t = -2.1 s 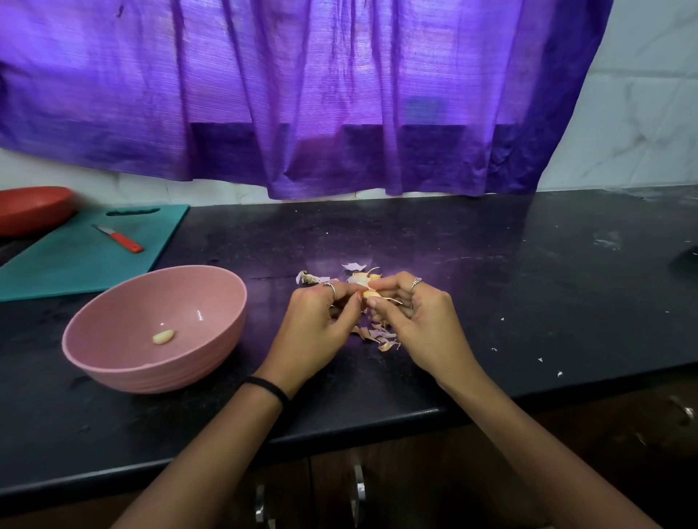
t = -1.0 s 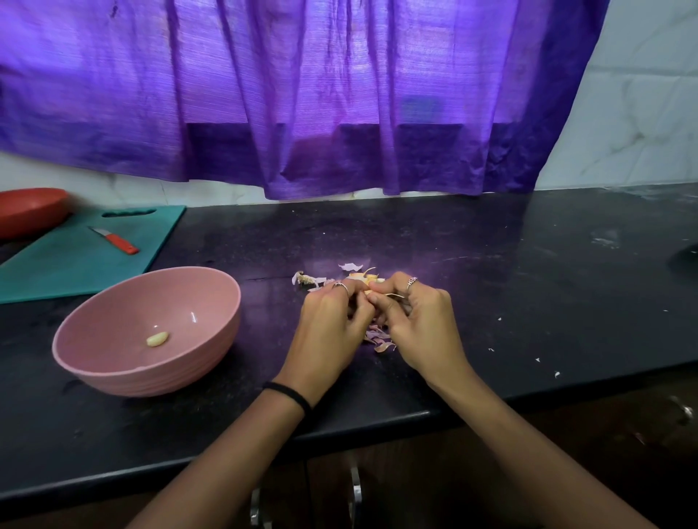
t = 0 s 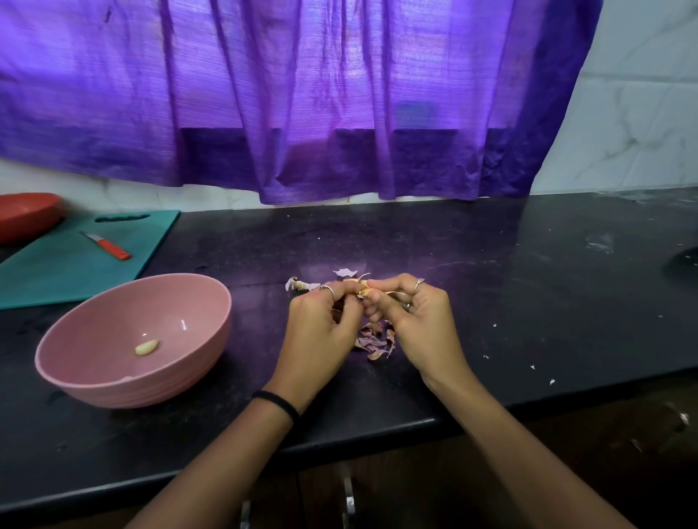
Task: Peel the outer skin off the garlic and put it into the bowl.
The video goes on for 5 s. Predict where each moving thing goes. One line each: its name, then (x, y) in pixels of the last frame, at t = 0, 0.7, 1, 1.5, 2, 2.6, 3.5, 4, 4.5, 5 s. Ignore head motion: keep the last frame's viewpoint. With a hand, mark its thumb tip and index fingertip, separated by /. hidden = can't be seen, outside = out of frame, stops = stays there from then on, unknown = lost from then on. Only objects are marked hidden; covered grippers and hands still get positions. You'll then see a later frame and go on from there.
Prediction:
garlic clove: (363, 292) (363, 295) (362, 297) (369, 294) (369, 292) (368, 292) (365, 299) (367, 299) (342, 277) (354, 290)
left hand: (355, 292)/(381, 285) (356, 293)/(366, 293) (350, 293)/(361, 295) (358, 301)/(354, 308) (356, 296)/(366, 281) (364, 301)/(370, 280) (361, 306)/(366, 293) (370, 304)/(374, 297) (345, 283)/(354, 274) (355, 295)/(363, 280)
right hand: (371, 293)/(364, 290) (368, 297)/(362, 290) (365, 300)/(362, 291) (378, 297)/(367, 284) (379, 292)/(381, 289) (372, 300)/(370, 297) (372, 298)/(366, 302) (376, 298)/(368, 304) (380, 297)/(379, 305) (380, 293)/(371, 296)

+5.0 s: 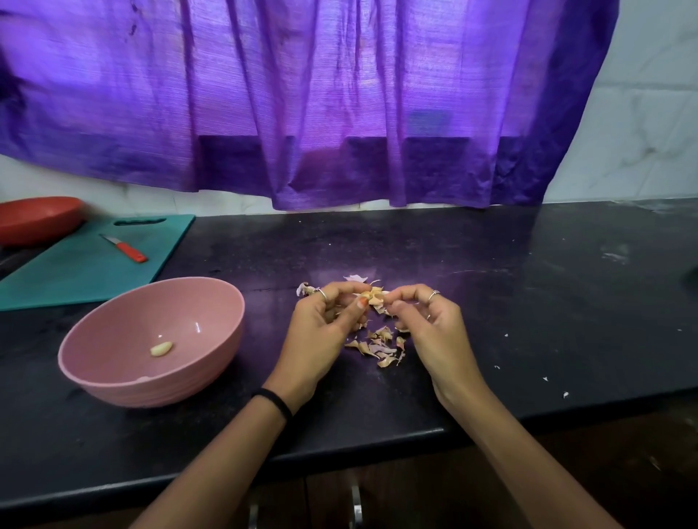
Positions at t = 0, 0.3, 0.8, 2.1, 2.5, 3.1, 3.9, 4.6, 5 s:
garlic clove: (364, 297) (371, 301) (372, 305) (370, 308) (371, 312) (370, 308) (379, 320) (372, 314) (361, 303)
left hand: (365, 301)/(374, 287) (369, 306)/(377, 290) (372, 308)/(379, 295) (366, 299)/(380, 298) (366, 307)/(370, 301) (365, 308)/(368, 293) (379, 317)/(383, 313) (370, 313)/(376, 282) (356, 301)/(370, 290)
right hand: (391, 300)/(382, 303) (385, 305)/(396, 311) (381, 302)/(375, 301) (379, 307)/(378, 314) (378, 309)/(380, 317) (386, 296)/(377, 293) (385, 309)/(384, 308) (397, 303)/(404, 302) (403, 307)/(389, 317)

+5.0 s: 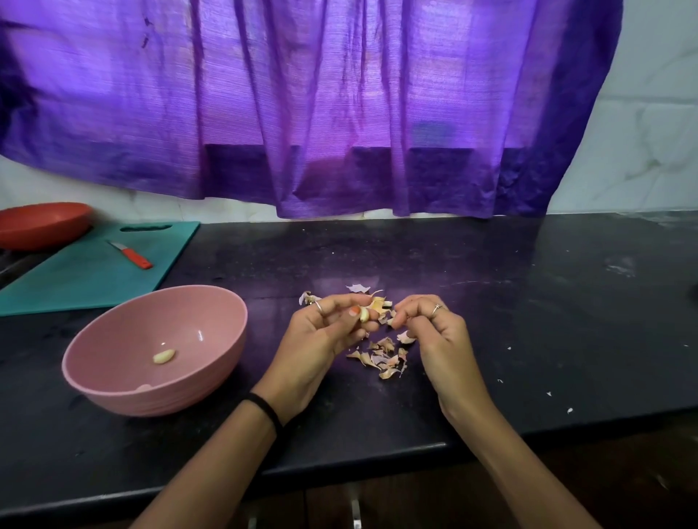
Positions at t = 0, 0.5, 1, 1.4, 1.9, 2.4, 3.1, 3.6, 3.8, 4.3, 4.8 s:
garlic clove: (363, 314) (370, 318) (371, 318) (373, 317) (377, 318) (376, 315) (379, 320) (382, 321) (383, 323) (374, 313) (379, 318)
left hand: (358, 312)/(373, 301) (365, 317)/(370, 307) (367, 322)/(368, 314) (375, 325)/(371, 312) (378, 325)/(376, 322) (377, 322)/(376, 313) (379, 327)/(382, 315) (378, 330)/(385, 318) (380, 329)/(386, 318) (371, 320)/(376, 307) (374, 326)/(381, 311)
right hand: (405, 319)/(391, 329) (366, 328)/(375, 317) (375, 325)/(374, 320) (381, 321)/(378, 317) (385, 320)/(387, 327) (392, 312)/(383, 317) (388, 318)/(387, 319) (391, 315)/(387, 319) (394, 312)/(392, 318) (381, 320)/(382, 320) (388, 319)/(387, 321)

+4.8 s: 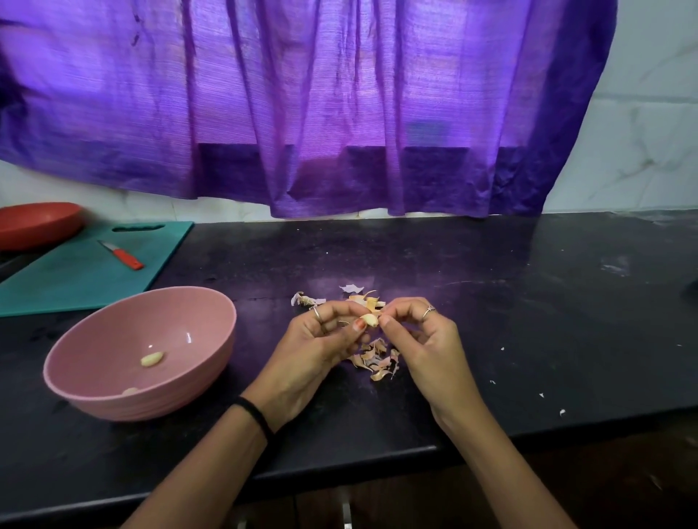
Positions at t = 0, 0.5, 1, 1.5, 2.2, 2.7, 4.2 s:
garlic clove: (370, 320) (365, 318) (366, 321) (370, 330) (372, 336) (375, 337) (362, 324)
left hand: (365, 327)/(372, 313) (362, 326)/(373, 311) (363, 323)/(369, 315) (370, 331)/(373, 314) (375, 339)/(375, 312) (376, 341)/(374, 315) (357, 326)/(365, 307)
right hand: (380, 320)/(378, 323) (392, 302)/(370, 307) (363, 330)/(366, 323) (373, 327)/(369, 328) (371, 324)/(367, 331) (394, 311)/(388, 316) (392, 320)/(387, 315)

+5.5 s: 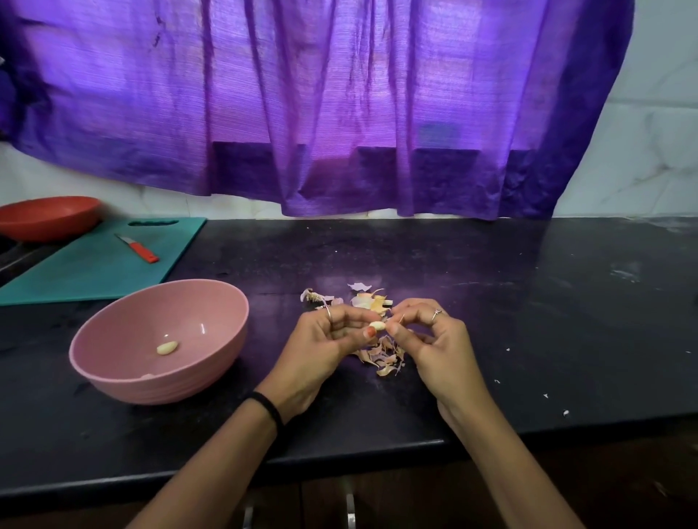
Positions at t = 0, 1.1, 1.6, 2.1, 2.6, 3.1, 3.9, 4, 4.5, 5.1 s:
left hand: (377, 334)/(382, 320) (371, 327)/(386, 328) (377, 333)/(383, 318) (371, 326)/(383, 326) (379, 330)/(387, 323) (380, 332)/(385, 319) (384, 337)/(385, 331) (380, 334)/(385, 331) (357, 306)/(373, 313) (374, 335)/(380, 318)
right hand: (384, 328)/(385, 326) (379, 332)/(382, 336) (387, 327)/(392, 335) (387, 321)/(388, 331) (393, 317)/(391, 325) (390, 324)/(390, 327) (390, 325)/(388, 335) (391, 325)/(391, 335) (399, 318)/(396, 328) (386, 321)/(381, 321)

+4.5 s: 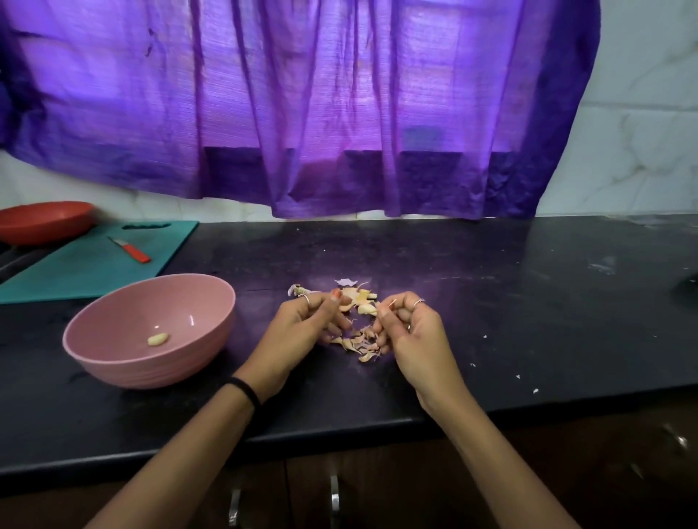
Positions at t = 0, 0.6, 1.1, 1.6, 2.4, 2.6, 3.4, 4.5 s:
garlic clove: (366, 309) (355, 311) (356, 311) (354, 319) (343, 312) (342, 311) (172, 277) (154, 324)
left hand: (339, 296)/(354, 303) (354, 321)/(360, 305) (353, 319)/(356, 305) (349, 325)/(364, 309) (339, 313)/(354, 300) (339, 312)/(354, 300) (182, 285)/(174, 275) (317, 321)/(339, 263)
right hand: (379, 307)/(376, 315) (366, 309)/(362, 309) (362, 316)/(363, 315) (357, 328)/(359, 328) (383, 311)/(377, 301) (387, 320)/(372, 307) (381, 308)/(372, 303) (417, 306)/(393, 286)

